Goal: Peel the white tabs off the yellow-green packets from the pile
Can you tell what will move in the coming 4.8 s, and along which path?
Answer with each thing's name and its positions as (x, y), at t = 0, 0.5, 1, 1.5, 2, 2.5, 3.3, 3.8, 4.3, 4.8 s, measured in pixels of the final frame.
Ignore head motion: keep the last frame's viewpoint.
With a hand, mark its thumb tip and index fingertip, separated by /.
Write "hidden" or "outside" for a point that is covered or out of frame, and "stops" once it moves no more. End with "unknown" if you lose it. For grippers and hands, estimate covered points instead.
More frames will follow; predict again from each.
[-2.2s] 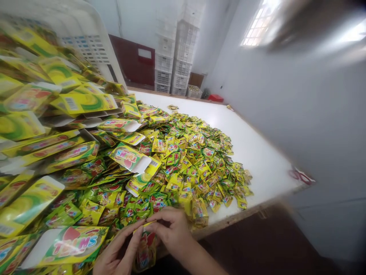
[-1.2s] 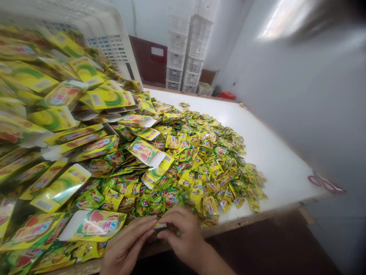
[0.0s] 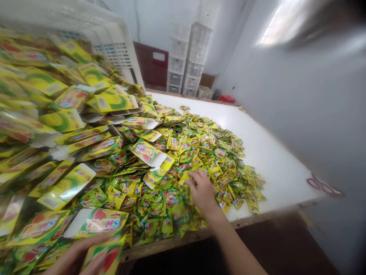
yellow-green candy carton: (101, 223) (101, 223) (101, 223) (101, 223) (112, 225) (136, 232) (142, 248) (137, 234) (134, 239) (140, 240)
bunch of yellow-green sachets: hidden (185, 190) (152, 234) (149, 238) (160, 226) (153, 216) (159, 213) (153, 222) hidden hidden
right hand: (189, 183)/(186, 176) (181, 194)/(180, 191) (154, 233)/(155, 228) (148, 236)/(152, 223) (158, 225)/(159, 217) (160, 221)/(157, 213) (159, 214)/(156, 208) (157, 229)/(145, 221) (151, 228)/(151, 234) (152, 231)/(154, 227)

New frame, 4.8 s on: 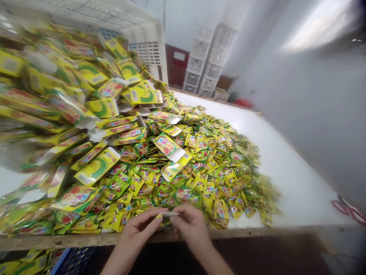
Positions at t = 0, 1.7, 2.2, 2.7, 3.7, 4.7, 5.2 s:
yellow-green candy carton: (75, 199) (75, 199) (75, 199) (69, 196) (78, 202) (161, 211) (162, 212)
bunch of yellow-green sachets: hidden (229, 171) (213, 176) (204, 178) (224, 174) (167, 207) hidden
right hand: (170, 216)/(171, 214) (226, 172)/(230, 168) (218, 179)/(213, 176) (203, 180)/(200, 169) (219, 176)/(221, 170) (173, 209)/(166, 209) unknown

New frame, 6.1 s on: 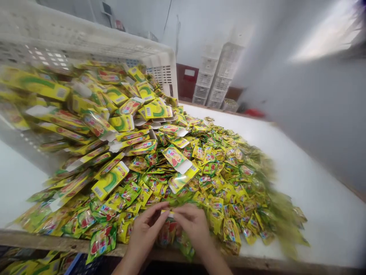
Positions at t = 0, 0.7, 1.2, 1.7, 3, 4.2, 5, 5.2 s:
yellow-green candy carton: (169, 228) (164, 234) (149, 235) hidden hidden hidden hidden hidden
yellow-green candy carton: (110, 180) (110, 180) (110, 180) (110, 180) (110, 180) (143, 217) (163, 231) (163, 231)
bunch of yellow-green sachets: hidden hidden hidden (125, 231) (156, 226) (177, 198) (174, 213) (172, 215)
left hand: (168, 213)/(170, 207) (167, 224)/(172, 220) (146, 239)/(153, 229) unknown
right hand: (172, 215)/(171, 213) (170, 224)/(170, 224) (180, 222)/(174, 218) (125, 236)/(128, 233) (162, 229)/(160, 208) (172, 202)/(172, 193) (172, 217)/(169, 207) (171, 219)/(168, 211)

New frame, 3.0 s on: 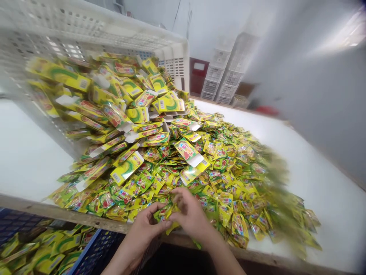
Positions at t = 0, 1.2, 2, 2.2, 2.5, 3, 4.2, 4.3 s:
yellow-green candy carton: (128, 167) (156, 203) (175, 217) (175, 217) (175, 218) (175, 217) stops
bunch of yellow-green sachets: (169, 212) (190, 188) (187, 202) (185, 203) (184, 207) (181, 212) hidden hidden
left hand: (172, 218)/(171, 208) (148, 197)/(150, 188) (172, 215)/(176, 205) (171, 217)/(175, 207) (172, 218)/(176, 207) (179, 221)/(182, 208) (181, 228)/(185, 208) (182, 225)/(184, 210)
right hand: (174, 216)/(172, 196) (186, 191)/(186, 183) (185, 205)/(182, 196) (184, 207)/(182, 199) (183, 213)/(180, 207) (184, 215)/(181, 208) (174, 234)/(178, 227) (179, 223)/(178, 219)

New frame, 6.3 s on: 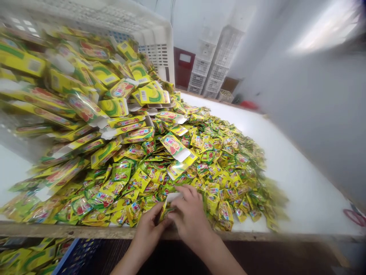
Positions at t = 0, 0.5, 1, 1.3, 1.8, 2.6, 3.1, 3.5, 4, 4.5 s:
left hand: (173, 215)/(173, 208) (171, 216)/(173, 205) (161, 206)/(167, 201) (166, 208)/(168, 202) (165, 202)/(168, 195) (163, 214)/(168, 208) (165, 219)/(169, 205) (166, 213)/(167, 196) (167, 214)/(170, 200) unknown
right hand: (174, 214)/(172, 209) (172, 214)/(168, 208) (180, 203)/(180, 203) (171, 210)/(173, 206) (173, 200)/(173, 198) (173, 210)/(171, 208) (180, 217)/(175, 211) (177, 212)/(174, 207) (175, 214)/(172, 210) (182, 201)/(180, 200)

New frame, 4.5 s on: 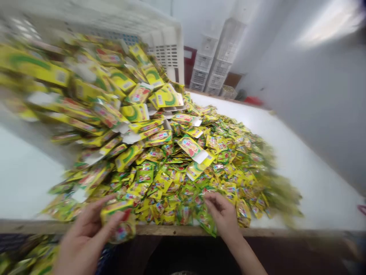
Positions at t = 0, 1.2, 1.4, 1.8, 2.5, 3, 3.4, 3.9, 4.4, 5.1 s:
yellow-green candy carton: (200, 166) (200, 166) (200, 166) (200, 166) (200, 166) (200, 166) (203, 158) (206, 191) (188, 207) (186, 206)
bunch of yellow-green sachets: hidden (174, 213) (178, 211) (195, 213) (196, 211) (212, 205) (223, 202) (228, 203) (206, 197) hidden
right hand: (206, 200)/(204, 198) (176, 220)/(174, 214) (177, 213)/(179, 211) (197, 213)/(196, 212) (198, 226)/(193, 209) (210, 210)/(210, 206) (222, 201)/(217, 197) (226, 204)/(222, 198) (205, 201)/(202, 194) (195, 201)/(192, 205)

